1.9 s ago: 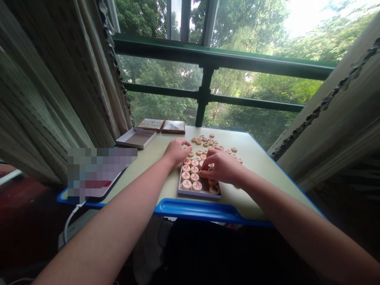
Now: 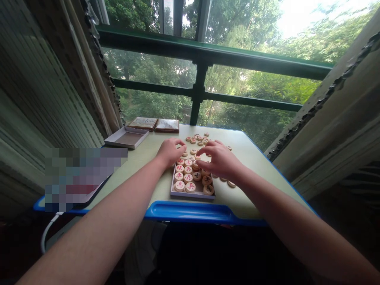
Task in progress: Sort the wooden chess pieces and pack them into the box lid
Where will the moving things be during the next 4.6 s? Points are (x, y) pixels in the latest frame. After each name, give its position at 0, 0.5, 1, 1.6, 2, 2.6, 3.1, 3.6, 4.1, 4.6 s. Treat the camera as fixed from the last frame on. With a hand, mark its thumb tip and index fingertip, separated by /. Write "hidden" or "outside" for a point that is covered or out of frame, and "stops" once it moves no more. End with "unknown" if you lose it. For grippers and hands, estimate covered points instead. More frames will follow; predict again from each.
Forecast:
right hand: (197, 162)/(197, 158) (195, 166)/(197, 163) (195, 164)/(198, 165) (195, 168)/(195, 168) (196, 166)/(197, 166) (197, 174)/(197, 172) (196, 173)/(198, 170) (196, 169)/(197, 166) stops

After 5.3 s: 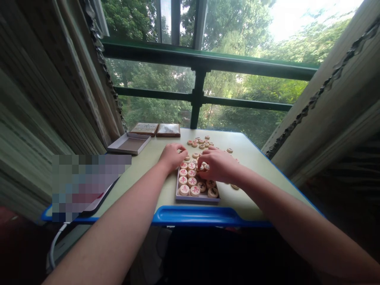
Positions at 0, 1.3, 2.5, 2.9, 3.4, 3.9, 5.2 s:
round wooden chess piece with black character: (202, 187) (202, 187) (202, 187) (202, 187) (202, 185) (201, 184) (200, 177)
right hand: (199, 173)/(199, 169) (200, 176)/(196, 168) (209, 170)/(204, 173) (210, 180)/(207, 182) (203, 188)/(201, 183) (203, 187)/(201, 185) (209, 177)/(204, 179)

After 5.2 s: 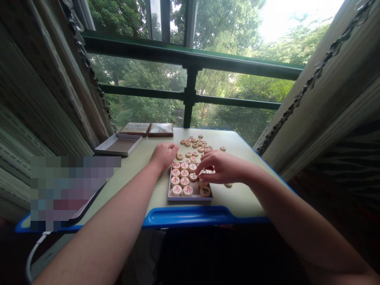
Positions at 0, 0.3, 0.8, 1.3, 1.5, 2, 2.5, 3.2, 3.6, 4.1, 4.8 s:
left hand: (179, 145)/(178, 151) (177, 140)/(178, 151) (177, 138)/(178, 151) (178, 141)/(178, 151) (179, 142)/(179, 151) (178, 141)/(179, 151) (178, 147)/(179, 150) (173, 154)/(177, 149) (181, 154)/(180, 148) (180, 155)/(182, 148) (183, 156)/(183, 150)
right hand: (202, 176)/(197, 179) (207, 188)/(199, 188) (206, 186)/(202, 187) (203, 181)/(197, 184) (195, 164)/(193, 163) (195, 168)/(192, 167) (204, 151)/(202, 152) (204, 156)/(195, 156) (205, 153)/(199, 155) (211, 155)/(206, 155) (208, 156)/(202, 156)

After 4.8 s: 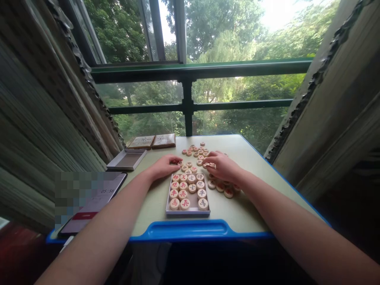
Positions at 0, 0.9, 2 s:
left hand: (183, 167)/(183, 160) (183, 163)/(182, 160) (183, 159)/(181, 155)
right hand: (207, 166)/(202, 165) (227, 167)/(219, 162) (209, 165)/(209, 163)

